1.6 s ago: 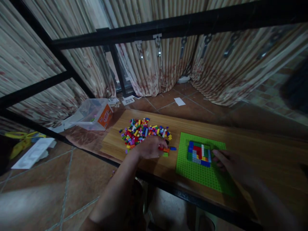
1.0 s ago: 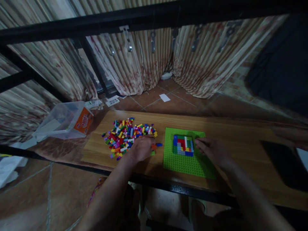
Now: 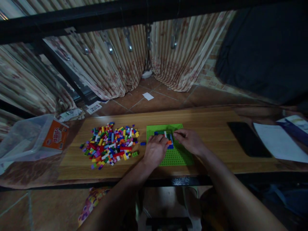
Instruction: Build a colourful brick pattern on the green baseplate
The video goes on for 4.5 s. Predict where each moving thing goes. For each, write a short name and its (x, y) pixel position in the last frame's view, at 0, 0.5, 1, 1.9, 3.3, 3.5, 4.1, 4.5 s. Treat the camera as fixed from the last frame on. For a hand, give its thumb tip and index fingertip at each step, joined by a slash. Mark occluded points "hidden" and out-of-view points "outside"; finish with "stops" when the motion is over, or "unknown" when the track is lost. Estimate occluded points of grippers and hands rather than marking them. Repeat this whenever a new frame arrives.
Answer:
left hand: (169, 144)/(167, 144) (169, 144)/(167, 143) (167, 143)/(167, 142) (166, 144)/(166, 143) stops
right hand: (174, 134)/(172, 136) (170, 140)/(170, 139) (170, 140)/(170, 139) (169, 140)/(169, 140) stops

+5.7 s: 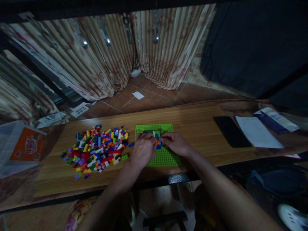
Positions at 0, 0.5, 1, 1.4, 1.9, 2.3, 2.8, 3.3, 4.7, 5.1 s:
blue brick: hidden hidden hidden hidden hidden hidden hidden hidden (117, 135) (125, 140)
left hand: (156, 144)/(157, 145) (154, 144)/(155, 142) (153, 141)/(154, 144) (152, 143)/(153, 145) (115, 131)/(119, 133) (102, 137)/(106, 141) (100, 148)/(105, 143) (103, 148)/(106, 143) (124, 135)/(125, 131) (128, 139)/(132, 134)
right hand: (161, 140)/(159, 141) (158, 141)/(159, 140) (157, 142)/(159, 139) (157, 141)/(158, 141) (154, 148)/(151, 133) (162, 142)/(156, 129) (164, 141)/(158, 128) (161, 143)/(157, 128) (135, 153)/(130, 152) (137, 147)/(134, 144)

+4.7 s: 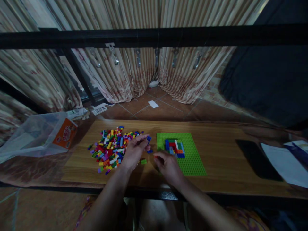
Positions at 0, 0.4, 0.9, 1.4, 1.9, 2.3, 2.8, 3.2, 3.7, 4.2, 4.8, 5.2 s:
blue brick: (149, 139) (154, 144) (169, 148) (172, 151) (174, 150) stops
lime green brick: (143, 162) (143, 162) (143, 162) (143, 162) (143, 162) (143, 162) (143, 162) (143, 162) (143, 162) (146, 159) (168, 147) (168, 147)
left hand: (151, 140)/(150, 136) (153, 144)/(155, 140) (166, 151)/(169, 147) (169, 156)/(173, 152) (170, 157)/(172, 149) (171, 158)/(174, 150) (172, 159)/(173, 149) (161, 150)/(165, 146) (134, 154)/(139, 153) (145, 162)/(147, 161) (167, 150)/(170, 149) (168, 150)/(169, 144)
right hand: (155, 158)/(151, 156) (159, 153)/(155, 150) (173, 151)/(171, 148) (173, 153)/(173, 152) (183, 145)/(183, 142) (175, 147)/(182, 141) (174, 147)/(181, 139) (174, 146)/(181, 139) (179, 146)/(182, 141) (178, 145)/(181, 141) stops

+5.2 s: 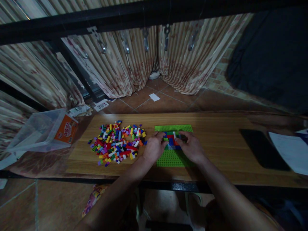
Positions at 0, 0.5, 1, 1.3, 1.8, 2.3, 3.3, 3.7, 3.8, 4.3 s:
left hand: (166, 142)/(166, 137) (164, 143)/(166, 142) (165, 143)/(166, 138) (164, 142)/(165, 137) (161, 140)/(164, 139) (162, 140)/(166, 140) (163, 140)/(167, 142) (166, 140)/(168, 134) (172, 146)/(171, 136) (179, 157)/(174, 138)
right hand: (177, 138)/(178, 133) (177, 138)/(177, 134) (177, 138)/(177, 134) (177, 138)/(178, 133) (179, 138)/(175, 134) (174, 142)/(167, 140) (175, 145)/(166, 142) (187, 136)/(179, 133) (187, 136)/(180, 133) (184, 138)/(177, 136)

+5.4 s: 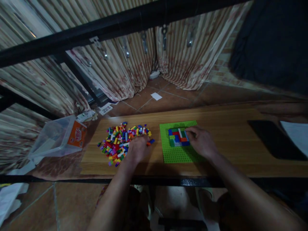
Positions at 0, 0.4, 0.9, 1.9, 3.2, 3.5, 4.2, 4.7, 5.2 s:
small orange brick: hidden (157, 142) (173, 140) stops
left hand: (148, 145)/(149, 143) (155, 144)/(158, 143) (172, 143)/(175, 141) (173, 142)/(177, 143) (156, 132)/(160, 130) (144, 137)/(149, 137) (133, 149)/(140, 147) (130, 149)/(135, 146) (142, 145)/(143, 144)
right hand: (188, 132)/(184, 132) (189, 132)/(185, 131) (189, 132)/(185, 131) (189, 133)/(184, 132) (185, 134)/(182, 132) (181, 136)/(181, 132) stops

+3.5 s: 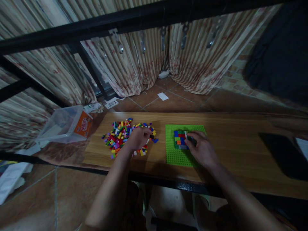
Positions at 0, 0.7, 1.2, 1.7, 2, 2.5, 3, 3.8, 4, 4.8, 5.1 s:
small white brick: hidden hidden hidden hidden (149, 140) (166, 140) (174, 142) (175, 142) stops
left hand: (148, 135)/(153, 136) (136, 146)/(143, 145) (133, 145)/(138, 143) (145, 142)/(147, 142) (146, 142)/(147, 141) (165, 142)/(165, 143) (175, 146)/(176, 143) (175, 145)/(176, 141) (177, 145)/(176, 141) stops
right hand: (186, 139)/(186, 135) (187, 139)/(186, 137) (187, 139)/(186, 138) (187, 139)/(185, 137) (187, 139)/(185, 137) (189, 138)/(186, 136) (190, 138)/(186, 137) (189, 139)/(186, 138) (189, 139)/(186, 138) (191, 139)/(186, 137) (194, 138)/(189, 134)

